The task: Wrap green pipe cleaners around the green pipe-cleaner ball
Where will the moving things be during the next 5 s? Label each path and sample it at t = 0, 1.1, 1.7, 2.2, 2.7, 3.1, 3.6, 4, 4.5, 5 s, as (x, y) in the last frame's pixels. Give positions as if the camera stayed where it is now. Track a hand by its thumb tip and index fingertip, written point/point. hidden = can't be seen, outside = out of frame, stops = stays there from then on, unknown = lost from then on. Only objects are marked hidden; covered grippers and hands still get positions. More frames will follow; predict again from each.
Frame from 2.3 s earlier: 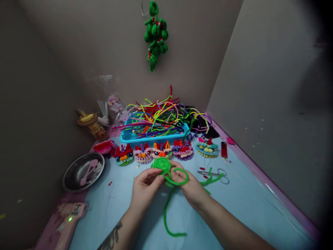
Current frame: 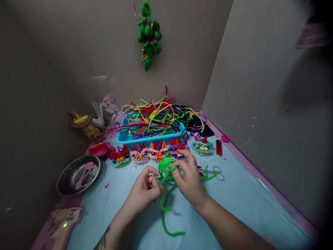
green pipe-cleaner ball: (166, 167) (160, 178) (159, 178) (160, 181) (160, 184) (163, 169) (155, 169) (159, 173) (162, 174) (164, 164)
left hand: (167, 187)/(158, 178) (161, 188)/(158, 161) (156, 181)/(154, 159) (159, 186)/(157, 160) (161, 188)/(159, 161) (159, 173)/(154, 160) (157, 171)/(152, 162) (163, 178)/(157, 167) (164, 181)/(159, 167) (158, 173)/(151, 161)
right hand: (176, 168)/(173, 168) (173, 171)/(169, 172) (169, 175)/(170, 172) (167, 175)/(165, 173) (167, 177)/(166, 181) (170, 167)/(170, 171) (165, 179)/(163, 178) (171, 168)/(169, 166) (166, 175)/(170, 179) (172, 164)/(173, 168)

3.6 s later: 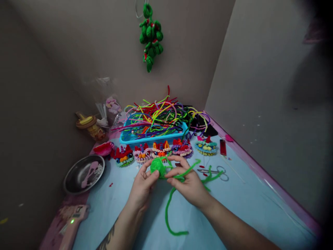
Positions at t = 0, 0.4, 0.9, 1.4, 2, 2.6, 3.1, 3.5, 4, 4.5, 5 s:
green pipe-cleaner ball: (158, 168) (162, 173) (165, 174) (167, 163) (161, 168) (160, 166) (163, 168) (160, 169) (160, 169) (160, 168) (163, 171)
left hand: (160, 170)/(155, 162) (165, 177)/(160, 167) (167, 181)/(162, 167) (161, 172)/(154, 160) (164, 172)/(154, 159) (158, 169)/(152, 159) (159, 169)/(158, 163) (161, 170)/(155, 162) (161, 170)/(157, 165) (162, 171)/(157, 164) (166, 175)/(161, 167)
right hand: (168, 178)/(166, 178) (174, 168)/(172, 165) (169, 174)/(173, 179) (175, 164)/(176, 168) (172, 168)/(172, 168) (169, 172)/(168, 170) (169, 175)/(168, 177) (167, 176)/(167, 179) (165, 176)/(167, 180) (173, 172)/(169, 169) (173, 173)/(169, 174)

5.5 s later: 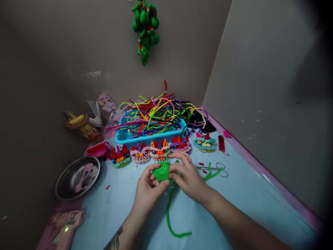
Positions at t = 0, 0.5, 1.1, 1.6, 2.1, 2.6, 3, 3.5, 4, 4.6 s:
green pipe-cleaner ball: (162, 172) (161, 171) (162, 172) (161, 172) (159, 164) (142, 116) (150, 115) (149, 128) (153, 129) (147, 126)
left hand: (170, 181)/(160, 168) (167, 177)/(157, 167) (168, 180)/(159, 168) (167, 180)/(159, 167) (155, 172)/(150, 156) (138, 134)/(130, 110) (137, 125)/(137, 115) (153, 134)/(142, 116) (156, 132)/(148, 118) (146, 126)/(139, 117)
right hand: (172, 172)/(169, 173) (176, 167)/(172, 167) (174, 168)/(172, 170) (171, 171)/(169, 170) (177, 166)/(175, 172) (153, 133)/(154, 133) (157, 110)/(159, 119) (157, 126)/(159, 127) (156, 120)/(158, 124) (159, 122)/(159, 121)

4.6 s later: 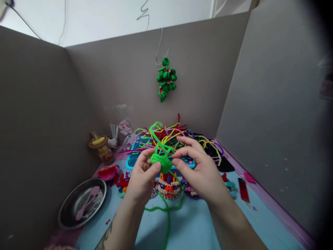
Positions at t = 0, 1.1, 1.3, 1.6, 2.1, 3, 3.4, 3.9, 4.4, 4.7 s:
green pipe-cleaner ball: (162, 162) (158, 161) (165, 155) (164, 176) (162, 183) (164, 178) (162, 179) (164, 170) (167, 174) (170, 172)
left hand: (161, 162)/(154, 150) (164, 166)/(152, 157) (162, 163)/(153, 152) (159, 161)/(163, 157) (166, 167)/(161, 162) (162, 162)/(157, 157) (162, 162)/(157, 158) (161, 160)/(157, 157) (161, 163)/(160, 161) (173, 177)/(170, 169)
right hand: (173, 160)/(173, 159) (167, 164)/(169, 162) (173, 157)/(176, 153) (173, 176)/(170, 175) (170, 180)/(167, 182) (169, 171)/(165, 172) (165, 176)/(165, 176) (167, 168)/(168, 174) (166, 162)/(169, 168) (169, 155)/(167, 158)

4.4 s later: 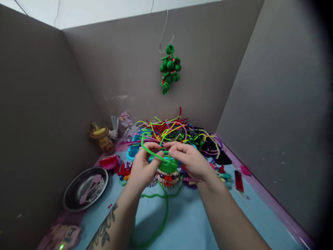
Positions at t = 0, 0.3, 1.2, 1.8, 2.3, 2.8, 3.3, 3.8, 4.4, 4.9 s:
green pipe-cleaner ball: (168, 164) (170, 162) (171, 153) (155, 150) (160, 156) (160, 156) (159, 162) (161, 164) (163, 167) (161, 163)
left hand: (162, 153)/(161, 151) (173, 166)/(170, 159) (164, 155)/(154, 141) (156, 147)/(148, 137) (161, 152)/(156, 141) (162, 153)/(157, 140) (161, 156)/(158, 146) (164, 159)/(161, 149) (165, 164)/(164, 152) (162, 158)/(160, 148)
right hand: (167, 152)/(169, 158) (170, 146)/(168, 149) (177, 139)/(178, 143) (168, 146)/(169, 141) (166, 153)/(168, 156) (164, 155)/(168, 157) (177, 146)/(174, 138) (182, 143)/(179, 144) (174, 151)/(171, 152) (171, 159)/(173, 153)

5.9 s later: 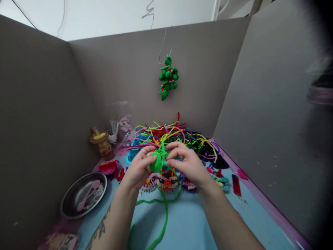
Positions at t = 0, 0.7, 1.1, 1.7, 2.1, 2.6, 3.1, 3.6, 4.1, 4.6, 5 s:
green pipe-cleaner ball: (158, 162) (161, 164) (162, 168) (162, 168) (161, 169) (161, 169) (155, 161) (155, 162) (160, 164) (164, 167) (162, 163)
left hand: (158, 156)/(155, 149) (161, 158)/(158, 150) (165, 161)/(162, 153) (165, 162)/(163, 153) (165, 163)/(162, 152) (167, 166)/(164, 154) (158, 153)/(150, 148) (160, 155)/(152, 150) (161, 157)/(159, 151) (169, 165)/(164, 156) (163, 157)/(158, 151)
right hand: (166, 161)/(168, 162) (169, 160)/(167, 155) (170, 161)/(169, 164) (169, 161)/(171, 158) (167, 163)/(169, 164) (165, 165)/(169, 169) (165, 162)/(165, 163) (169, 164)/(166, 159) (167, 159)/(164, 158) (167, 161)/(172, 165) (168, 155)/(164, 152)

